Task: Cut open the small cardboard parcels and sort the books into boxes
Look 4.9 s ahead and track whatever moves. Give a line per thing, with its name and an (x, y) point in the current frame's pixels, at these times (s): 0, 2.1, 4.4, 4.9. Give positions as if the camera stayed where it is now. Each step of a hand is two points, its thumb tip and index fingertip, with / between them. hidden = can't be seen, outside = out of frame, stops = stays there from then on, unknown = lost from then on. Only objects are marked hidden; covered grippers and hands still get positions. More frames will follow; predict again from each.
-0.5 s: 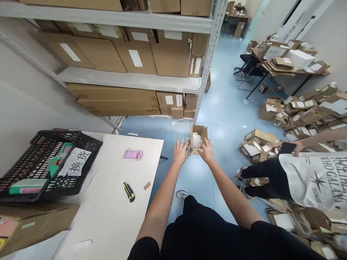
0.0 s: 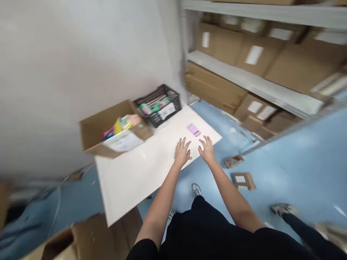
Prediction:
left hand: (188, 151)/(191, 142) outside outside outside

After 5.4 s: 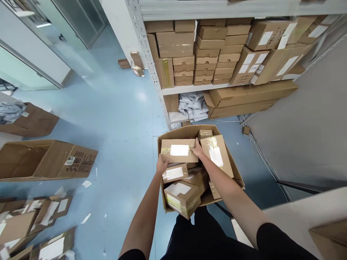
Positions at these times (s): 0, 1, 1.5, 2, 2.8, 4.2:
long taped cardboard parcel with white label: (179, 150) (179, 142) stops
thick cardboard parcel with yellow tape: (182, 198) (182, 198) (182, 198) (182, 198) (183, 200) (173, 197)
left hand: (168, 159)/(161, 151) (175, 181)/(166, 172) (173, 176)/(172, 170) (169, 182)/(167, 176) (173, 197)/(171, 189) (213, 170)/(204, 154)
right hand: (191, 148)/(195, 138) (185, 173)/(186, 167) (188, 170)/(189, 162) (188, 169)/(189, 159) (193, 193)/(195, 182) (224, 165)/(226, 154)

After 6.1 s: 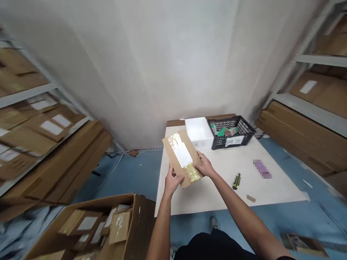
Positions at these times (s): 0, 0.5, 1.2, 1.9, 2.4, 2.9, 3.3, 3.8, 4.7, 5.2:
large taped cardboard parcel with white label: (183, 157) (209, 168) (212, 159) (212, 162) (215, 161) (216, 161) (216, 163) (215, 163) (215, 163) (217, 161)
yellow and black utility knife: (237, 181) (237, 181) (237, 180) (237, 178) (242, 152) (200, 160) (204, 159) (213, 159) (251, 164) (242, 164)
left hand: (184, 176)/(169, 162) (209, 181)/(199, 168) (209, 169)/(203, 156) (215, 182)/(207, 166) (219, 181)/(210, 165) (217, 179)/(209, 166) (214, 181)/(208, 167) (211, 180)/(208, 167) (213, 181)/(210, 168) (226, 168)/(217, 159)
right hand: (193, 165)/(195, 150) (219, 175)/(219, 165) (230, 178)/(225, 166) (236, 176)/(240, 180) (241, 155)/(242, 150) (203, 162)/(198, 159) (208, 165)/(201, 160) (217, 163)/(210, 161) (251, 164)/(247, 157) (240, 161)/(237, 157)

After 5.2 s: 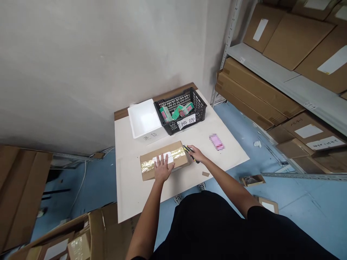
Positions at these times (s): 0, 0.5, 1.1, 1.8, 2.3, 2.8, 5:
large taped cardboard parcel with white label: (164, 160) (164, 160) (169, 159) (167, 159) (166, 162) (166, 162) (139, 176)
yellow and black utility knife: (191, 153) (198, 158) (177, 133) (191, 146) (192, 146) (193, 150) (156, 181)
left hand: (174, 164)/(167, 155) (173, 163)/(167, 154) (156, 170)/(156, 168) (164, 158)/(159, 151) (168, 162)/(162, 157) (168, 163)/(162, 157) (141, 181)/(141, 177)
right hand: (188, 152)/(186, 147) (194, 157)/(193, 152) (172, 139)/(180, 129) (182, 152)/(191, 141) (187, 141)/(189, 144) (183, 146)/(190, 150) (151, 176)/(154, 173)

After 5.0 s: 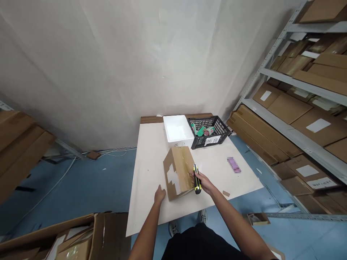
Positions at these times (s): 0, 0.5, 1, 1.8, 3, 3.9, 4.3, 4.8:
large taped cardboard parcel with white label: (179, 172) (174, 173) (185, 176) (187, 175) (195, 166) stops
yellow and black utility knife: (197, 180) (193, 177) (184, 160) (187, 167) (214, 153) (224, 164) (227, 167) (211, 151)
left hand: (167, 182)/(164, 180) (167, 178)/(166, 158) (189, 180)/(178, 164) (189, 180)/(178, 165) (203, 178)/(191, 171) (202, 170)/(196, 162) (200, 164)/(194, 158) (190, 171)/(186, 174)
right hand: (194, 172)/(192, 172) (189, 172)/(190, 172) (184, 163)/(182, 154) (189, 174)/(185, 167) (207, 157)/(212, 150) (215, 161)/(219, 164) (220, 162)/(221, 166) (203, 150)/(208, 150)

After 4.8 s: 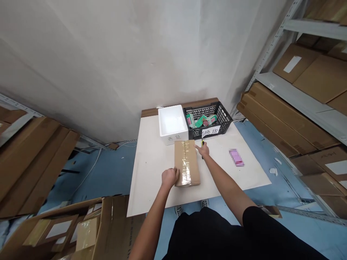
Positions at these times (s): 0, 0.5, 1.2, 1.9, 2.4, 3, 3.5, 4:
large taped cardboard parcel with white label: (187, 162) (187, 164) (171, 167) (170, 165) (171, 164) (173, 171) (175, 172) (182, 173)
yellow and black utility knife: (203, 146) (206, 173) (197, 152) (207, 170) (217, 171) stops
left hand: (177, 168)/(175, 170) (189, 162)/(191, 154) (176, 167)/(172, 159) (176, 166)/(172, 158) (170, 163)/(165, 153) (167, 163)/(162, 164) (160, 169)/(161, 173) (174, 180)/(177, 174)
right hand: (195, 145)/(202, 144) (198, 171)/(205, 169) (192, 147)/(193, 150) (199, 164)/(203, 170) (217, 165)/(220, 162) (185, 157)/(192, 152) (179, 160)/(185, 147) (199, 164)/(199, 156)

